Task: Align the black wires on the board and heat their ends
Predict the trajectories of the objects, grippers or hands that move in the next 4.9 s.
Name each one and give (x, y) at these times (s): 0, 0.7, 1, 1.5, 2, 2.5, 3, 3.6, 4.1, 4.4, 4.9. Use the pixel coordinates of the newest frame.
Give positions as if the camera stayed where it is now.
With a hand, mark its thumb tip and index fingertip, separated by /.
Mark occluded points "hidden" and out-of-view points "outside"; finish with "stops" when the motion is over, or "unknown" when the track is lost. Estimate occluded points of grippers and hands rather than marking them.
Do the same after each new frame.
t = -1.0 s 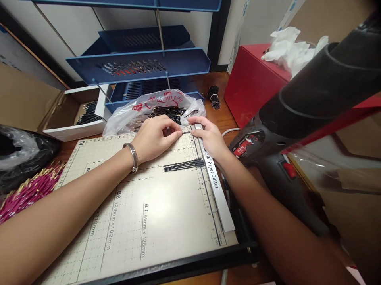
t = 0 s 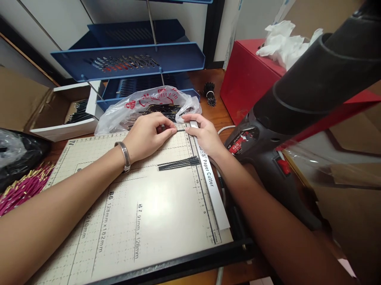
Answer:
thin black wire: hidden hidden hidden (190, 157) (188, 152) (186, 147) (179, 137) (178, 138) (178, 136) (170, 138) (179, 135)
left hand: (175, 129)/(174, 132) (178, 131)/(176, 135) (186, 153)/(187, 160) (185, 154)/(186, 160) (183, 151)/(181, 156) (184, 147)/(179, 151) (177, 135)/(173, 138) (173, 137)/(173, 140) (173, 132)/(174, 137) (165, 117)/(171, 132) (174, 134)/(173, 138)

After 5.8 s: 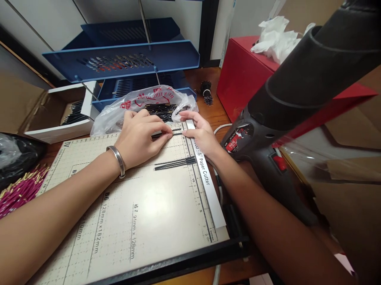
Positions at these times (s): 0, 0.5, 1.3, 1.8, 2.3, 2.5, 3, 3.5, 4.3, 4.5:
thin black wire: hidden hidden hidden hidden hidden (189, 157) (178, 145) (177, 141) (179, 138) (179, 138)
left hand: (172, 133)/(170, 138) (174, 133)/(170, 137) (173, 133)/(169, 137) (174, 135)/(170, 138) (183, 155)/(182, 160) (183, 155)/(182, 160) (175, 145)/(171, 149) (172, 138)/(170, 143) (174, 136)/(174, 142) (174, 137)/(174, 141)

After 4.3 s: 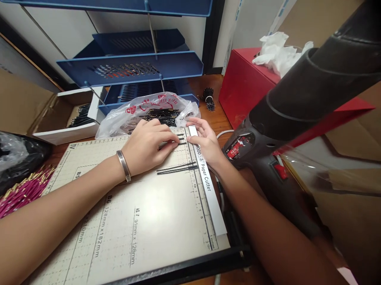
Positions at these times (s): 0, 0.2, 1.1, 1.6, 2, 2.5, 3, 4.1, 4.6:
left hand: (177, 142)/(177, 147) (178, 142)/(177, 147) (180, 144)/(175, 148) (175, 145)/(170, 147) (176, 143)/(172, 148) (176, 143)/(172, 148) (176, 143)/(172, 147) (175, 138)/(172, 141) (176, 138)/(171, 141)

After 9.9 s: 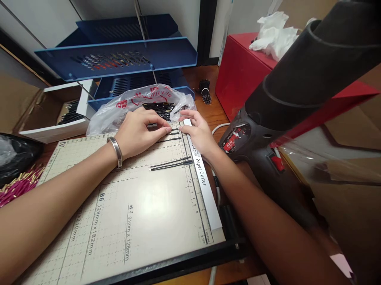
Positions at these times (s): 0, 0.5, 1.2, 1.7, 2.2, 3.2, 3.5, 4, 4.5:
thin black wire: (170, 163) (170, 163) (185, 158) (181, 151) (182, 151) (179, 144) stops
left hand: (171, 128)/(169, 131) (174, 138)/(170, 141) (180, 157)/(181, 161) (176, 151)/(178, 155) (178, 152)/(177, 155) (174, 144)/(171, 149) stops
right hand: (179, 128)/(181, 113) (181, 127)/(184, 113) (184, 139)/(190, 120) (184, 141)/(190, 119) (182, 144)/(188, 118) stops

